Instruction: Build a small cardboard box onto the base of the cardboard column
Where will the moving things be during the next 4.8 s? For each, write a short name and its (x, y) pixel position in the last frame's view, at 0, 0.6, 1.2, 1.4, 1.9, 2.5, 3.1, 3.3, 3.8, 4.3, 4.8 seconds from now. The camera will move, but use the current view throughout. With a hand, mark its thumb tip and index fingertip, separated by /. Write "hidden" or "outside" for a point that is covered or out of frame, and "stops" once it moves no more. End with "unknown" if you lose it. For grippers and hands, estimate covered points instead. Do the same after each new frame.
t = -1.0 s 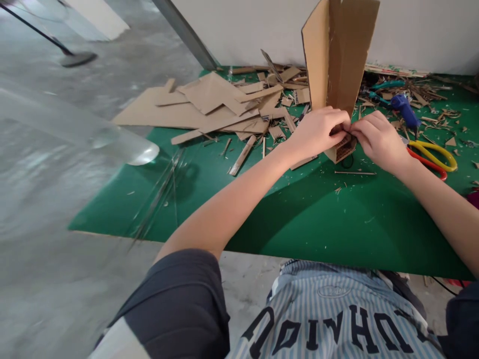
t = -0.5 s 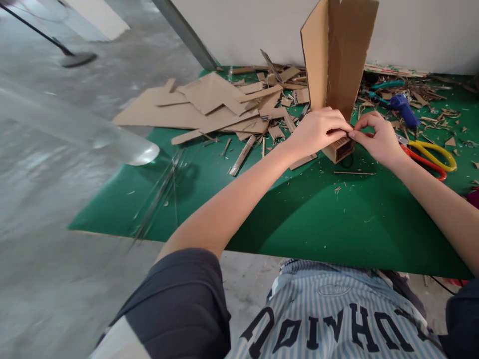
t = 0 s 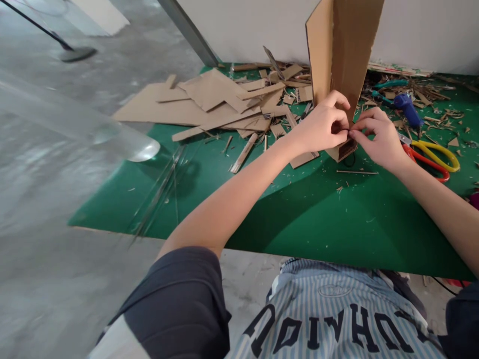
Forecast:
left hand: (344, 133)/(343, 137) (348, 134)/(347, 135) (343, 126)/(345, 128) (340, 126)/(339, 127) (344, 132)/(351, 130) (342, 129)/(343, 130) (347, 128)/(347, 133) (349, 130)/(347, 137) (352, 131)/(351, 137) stops
right hand: (351, 133)/(349, 134) (352, 131)/(351, 135) (360, 135)/(360, 139) (366, 132)/(363, 137) (366, 127)/(360, 129) (367, 139)/(367, 146) (368, 127)/(361, 128) (368, 131)/(359, 138) (353, 134)/(351, 138) (357, 129)/(349, 130) (363, 134)/(356, 136)

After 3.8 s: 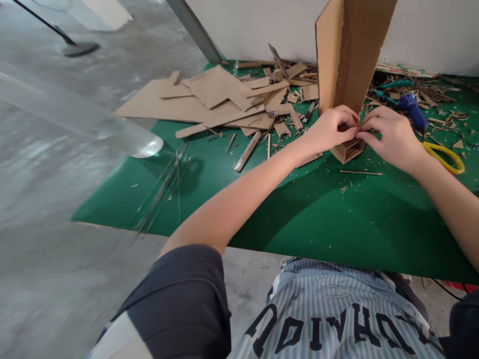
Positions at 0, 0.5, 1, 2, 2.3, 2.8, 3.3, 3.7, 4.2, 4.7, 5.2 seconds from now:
right hand: (358, 134)/(356, 137) (363, 129)/(354, 130) (368, 134)/(361, 136) (369, 127)/(366, 128) (368, 127)/(372, 129) (361, 131)/(365, 141) (363, 129)/(361, 137) (359, 128)/(359, 134) (364, 128)/(359, 135) (365, 131)/(357, 140) (361, 127)/(364, 132)

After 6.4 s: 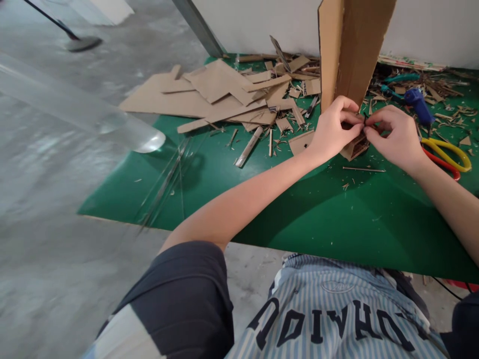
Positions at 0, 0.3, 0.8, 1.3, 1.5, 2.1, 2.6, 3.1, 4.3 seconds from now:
left hand: (356, 127)/(358, 113) (357, 127)/(361, 112) (357, 125)/(360, 116) (357, 128)/(361, 128) (358, 127)/(361, 130) (355, 128)/(361, 133) stops

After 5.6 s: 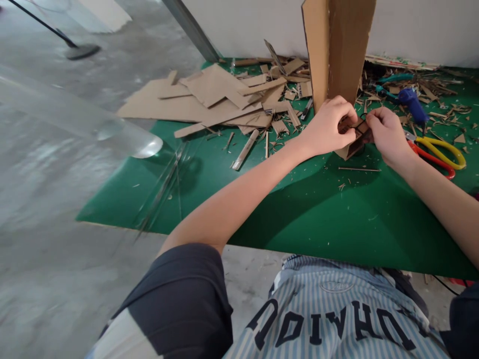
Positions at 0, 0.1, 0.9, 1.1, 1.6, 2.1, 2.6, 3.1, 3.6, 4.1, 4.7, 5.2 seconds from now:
thin metal rod tool: (358, 170) (358, 170) (358, 170) (358, 170) (358, 170) (358, 170) (358, 170) (358, 170) (358, 170) (371, 139) (389, 98) (374, 110)
black rubber band: (362, 124) (363, 122) (363, 125) (361, 125) (357, 126) (356, 127) (352, 128) (352, 127) (355, 133) hidden hidden hidden
left hand: (350, 132)/(355, 130) (353, 132)/(357, 130) (354, 127)/(357, 134) (352, 127)/(353, 132) (346, 128)/(346, 130) (343, 130)/(351, 127) (347, 132)/(349, 128) (347, 132)/(349, 132) (349, 149)/(355, 129) (343, 152)/(349, 139) (344, 157)/(347, 140) (346, 151)/(348, 139)
right hand: (366, 116)/(366, 120) (365, 116)/(366, 120) (368, 119)/(367, 124) (367, 116)/(368, 121) (363, 129)/(360, 122) (364, 129)/(358, 124) (359, 134)/(352, 127) (358, 135)/(352, 129) (365, 121)/(367, 118) (367, 162)/(359, 171) (385, 94)/(388, 95) (367, 107)/(365, 103)

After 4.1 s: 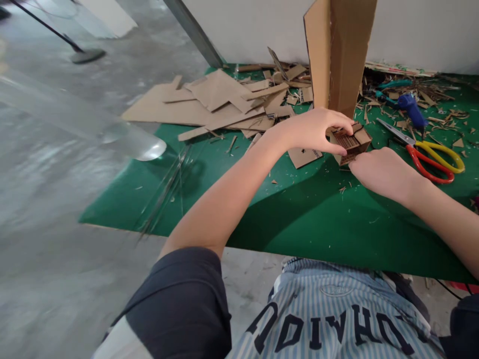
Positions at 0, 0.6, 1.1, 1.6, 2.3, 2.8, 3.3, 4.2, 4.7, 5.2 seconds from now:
thin metal rod tool: (371, 144) (388, 103) (374, 114) (369, 112) (376, 111) (372, 115) (368, 113) (380, 111) (375, 115) (370, 113)
right hand: (367, 165)/(360, 173) (385, 99)/(388, 100) (367, 112)/(365, 107) (357, 119)/(358, 116) (371, 111)/(368, 112) (367, 109)/(372, 114) (358, 119)/(365, 118) (370, 115)/(366, 111) (369, 117)/(363, 109) (357, 121)/(362, 119)

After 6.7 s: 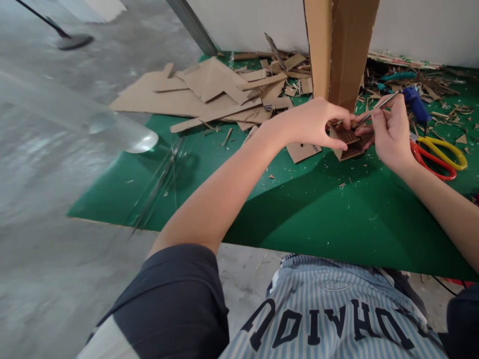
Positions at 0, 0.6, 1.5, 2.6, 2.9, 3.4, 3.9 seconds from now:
thin metal rod tool: (376, 109) (357, 102) (375, 99) (376, 110) (371, 108) (380, 110) (365, 109)
right hand: (373, 110)/(368, 106) (350, 116)/(352, 113) (358, 100)/(363, 104) (363, 112)/(361, 113) (360, 110)/(357, 110) (369, 109)/(367, 111) (349, 114)/(354, 117)

